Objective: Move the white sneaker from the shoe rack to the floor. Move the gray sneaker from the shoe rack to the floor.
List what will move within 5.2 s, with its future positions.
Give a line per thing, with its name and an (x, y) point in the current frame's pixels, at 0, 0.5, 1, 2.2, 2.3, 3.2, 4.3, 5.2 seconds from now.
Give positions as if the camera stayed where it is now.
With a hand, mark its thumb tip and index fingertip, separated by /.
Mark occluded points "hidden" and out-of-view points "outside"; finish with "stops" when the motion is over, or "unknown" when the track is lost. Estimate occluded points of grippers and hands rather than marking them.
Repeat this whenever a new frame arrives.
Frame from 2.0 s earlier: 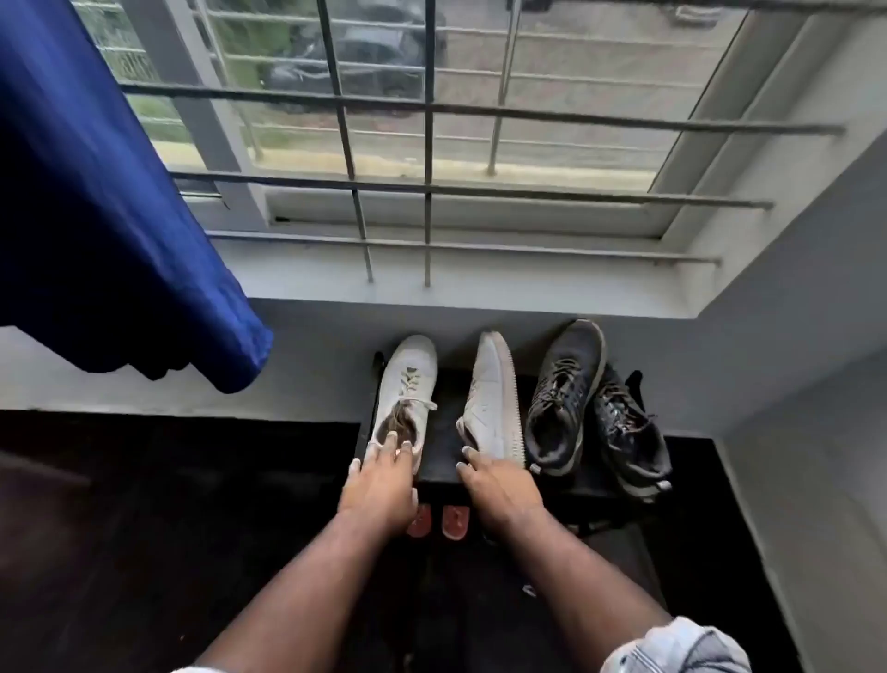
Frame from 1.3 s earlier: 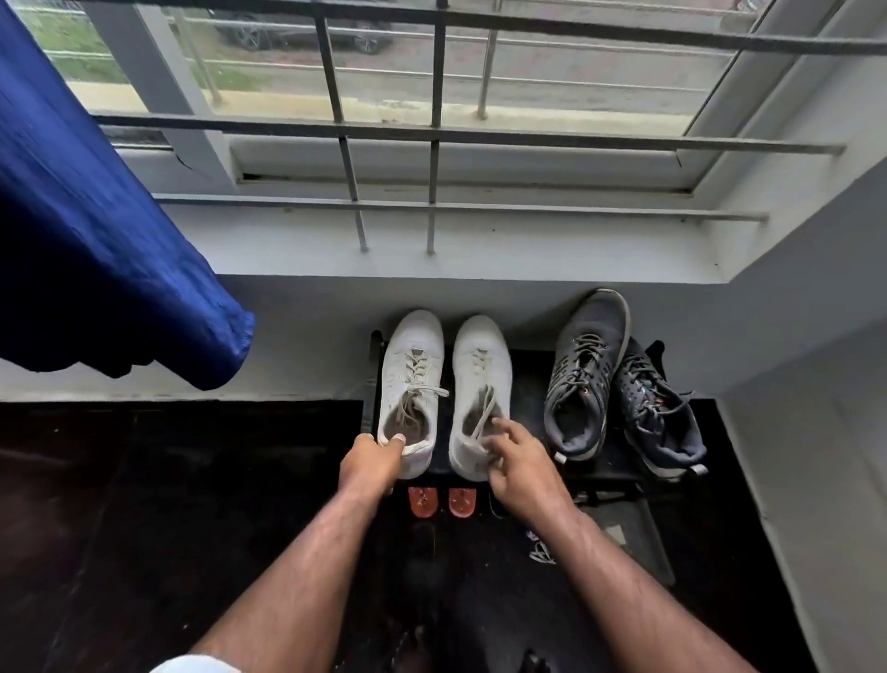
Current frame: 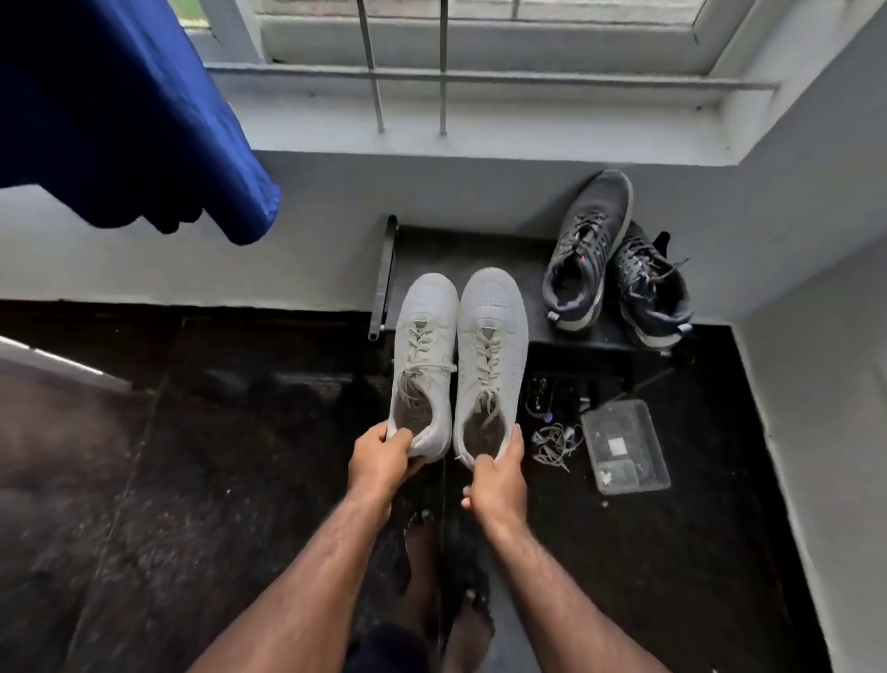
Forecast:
white sneaker: (424, 364) (385, 526) (363, 482) (359, 436) stops
white sneaker: (491, 361) (440, 517) (404, 474) (393, 430) stops
gray sneaker: (588, 250) (588, 250) (588, 250) (588, 250) (588, 250) (588, 250) (585, 249) (558, 271)
gray sneaker: (651, 287) (651, 287) (651, 287) (651, 287) (651, 287) (651, 287) (650, 267) (624, 277)
left hand: (407, 439)/(418, 438) (378, 584)/(382, 577) (352, 519)/(359, 517) (365, 480)/(358, 438) (369, 483)/(360, 431) (603, 349)/(608, 281) (575, 303)/(572, 298) (557, 318)/(559, 310)
right hand: (483, 459)/(515, 423) (435, 587)/(462, 562) (390, 518)/(404, 509) (375, 479)/(388, 447) (377, 476)/(391, 437) (639, 356)/(650, 302) (666, 306)/(659, 300) (625, 322)/(629, 323)

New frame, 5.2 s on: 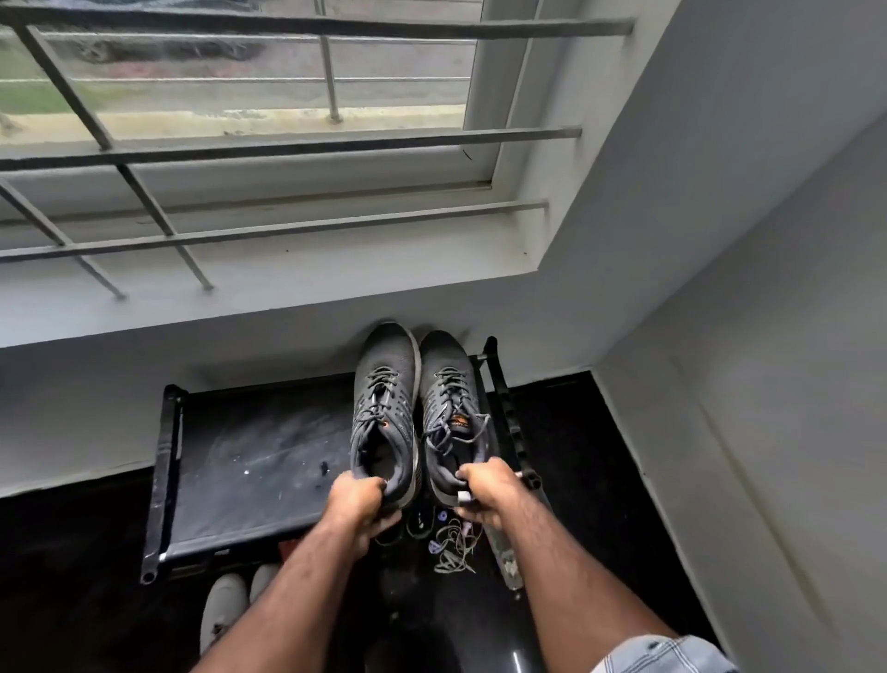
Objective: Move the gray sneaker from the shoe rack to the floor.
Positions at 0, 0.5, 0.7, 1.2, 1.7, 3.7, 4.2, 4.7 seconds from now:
gray sneaker: (385, 413) (377, 442) (377, 488) outside outside outside (321, 631) (322, 630)
gray sneaker: (452, 413) (451, 442) (460, 499) outside outside outside (361, 637) (365, 608)
left hand: (384, 489)/(386, 476) (375, 556)/(385, 533) (375, 644)/(383, 598) outside outside outside outside (296, 640)/(305, 635)
right hand: (458, 476)/(461, 477) (465, 525)/(463, 511) (470, 598)/(468, 579) outside outside outside outside/(360, 655) (360, 619)/(362, 619)

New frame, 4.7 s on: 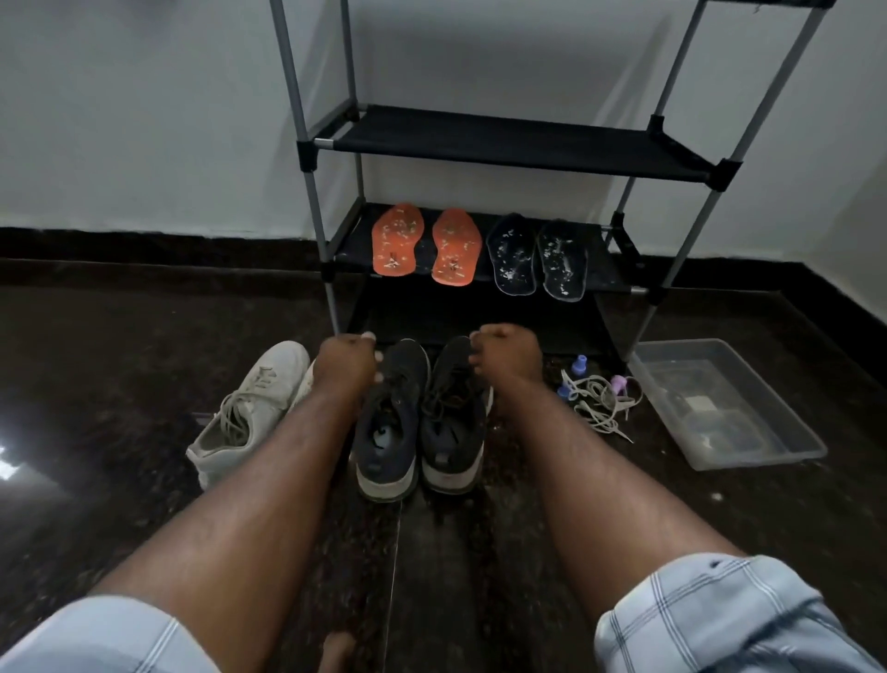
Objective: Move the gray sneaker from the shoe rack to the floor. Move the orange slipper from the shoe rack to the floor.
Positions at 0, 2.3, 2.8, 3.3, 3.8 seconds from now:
orange slipper (insole): (396, 240) (499, 623) (509, 621) (500, 597) (495, 596)
orange slipper (insole): (456, 247) (585, 616) (572, 611) (562, 609) (558, 606)
left hand: (369, 331)/(380, 345) outside (497, 642)/(500, 655) (469, 513)/(443, 466) (466, 534)/(465, 533)
right hand: (465, 336)/(469, 342) outside (617, 654)/(620, 659) (536, 545)/(532, 548) (529, 551)/(521, 558)

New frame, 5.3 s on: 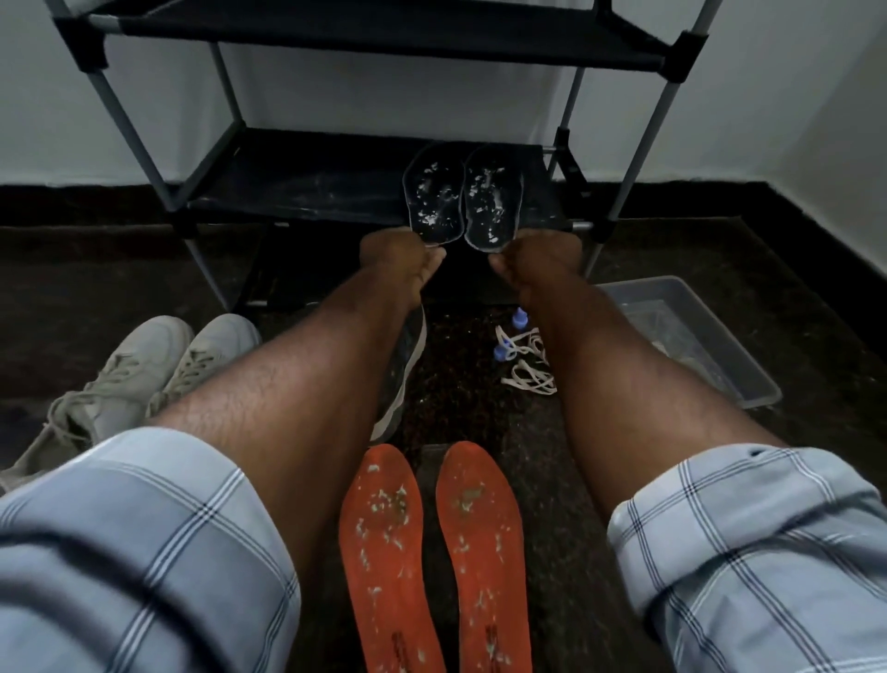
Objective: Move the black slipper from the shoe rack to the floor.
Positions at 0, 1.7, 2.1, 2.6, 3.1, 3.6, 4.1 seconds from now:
orange slipper (insole): (385, 562) (385, 562) (392, 581) (394, 575) (399, 567) (360, 578) (356, 560)
orange slipper (insole): (485, 555) (478, 555) (477, 572) (475, 563) (475, 558) (447, 563) (442, 559)
black slipper (insole): (435, 194) (532, 489) stops
black slipper (insole): (492, 197) (620, 539) (627, 552) stops
left hand: (433, 242)/(428, 230) (494, 644)/(511, 650) (365, 594)/(346, 579) (364, 590)/(335, 563) (361, 598)/(326, 557) (305, 616)/(286, 575) (375, 598)/(366, 549)
right hand: (511, 248)/(515, 235) (661, 614)/(657, 637) (506, 614)/(488, 584) (516, 590)/(507, 571) (521, 579)/(502, 548) (485, 600)/(468, 561) (484, 601)/(473, 576)

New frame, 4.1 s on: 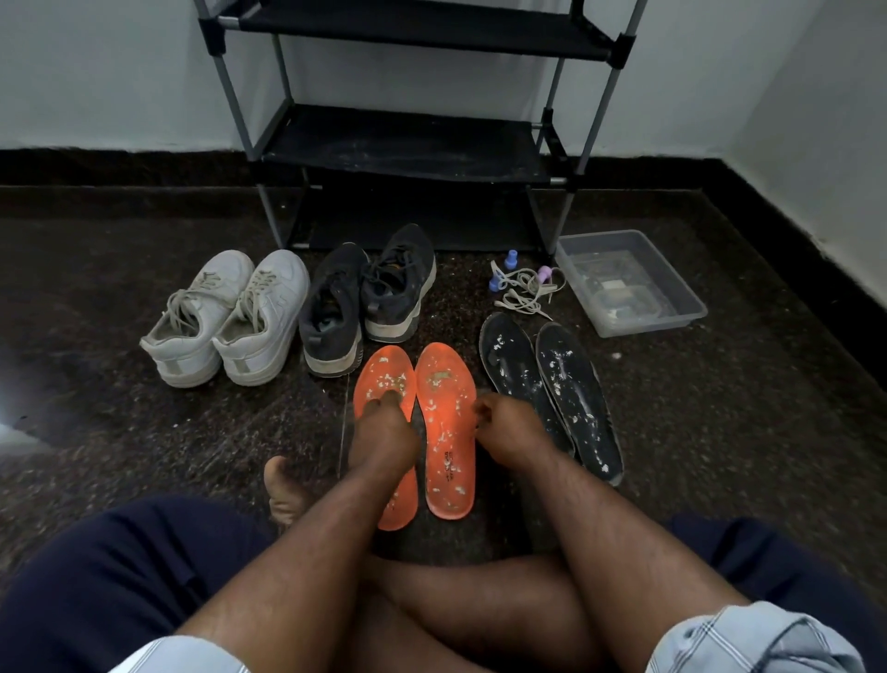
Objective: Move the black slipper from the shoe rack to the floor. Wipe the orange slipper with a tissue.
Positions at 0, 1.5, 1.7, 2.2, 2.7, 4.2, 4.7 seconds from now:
orange slipper (insole): (387, 416) (378, 425) (378, 425) (378, 425) (378, 425) (397, 443) (399, 444)
small white tissue: hidden hidden hidden (618, 340) (520, 356) (431, 386) (426, 367)
clear plastic container: (628, 282) (649, 327) (660, 337) (668, 348) stops
left hand: (405, 418)/(397, 395) (602, 380)/(610, 355) (606, 391)/(612, 358) (601, 356)/(610, 345) (465, 368)/(477, 358) (359, 405)/(372, 388) (360, 398)/(374, 377)
right hand: (479, 422)/(471, 412) (623, 377)/(633, 361) (633, 386)/(644, 371) (626, 344)/(630, 336) (518, 363)/(517, 350) (430, 384)/(430, 379) (436, 362)/(426, 358)

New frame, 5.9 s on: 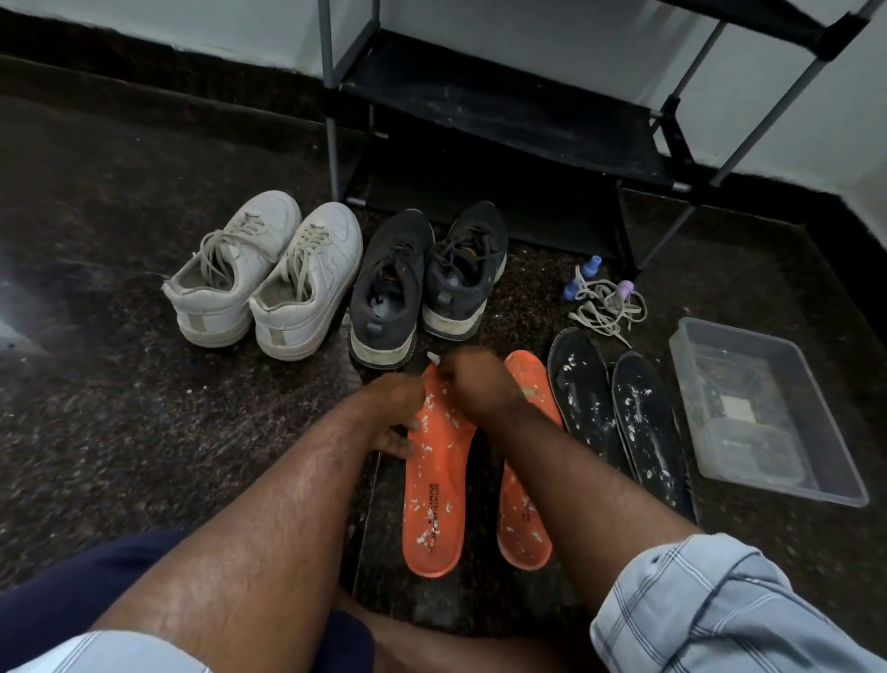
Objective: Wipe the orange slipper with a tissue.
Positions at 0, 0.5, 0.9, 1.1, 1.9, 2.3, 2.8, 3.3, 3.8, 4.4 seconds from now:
small white tissue: (434, 358) (441, 354) (429, 362) (435, 362) (458, 361) (470, 360) (455, 380) (441, 376) hidden hidden
left hand: (424, 392)/(433, 393) (425, 376)/(433, 387) (426, 372)/(433, 392) (422, 371)/(431, 385) (429, 368)/(432, 389) (429, 371)/(434, 388) (421, 356)/(432, 374) stops
right hand: (440, 360)/(447, 374) (452, 355)/(447, 363) (443, 367)/(448, 376) (463, 353)/(467, 362) (456, 370)/(459, 378) (477, 361)/(469, 357) (467, 384)/(458, 385) (451, 386)/(457, 397) (460, 362)/(458, 364) (462, 352)/(461, 357)

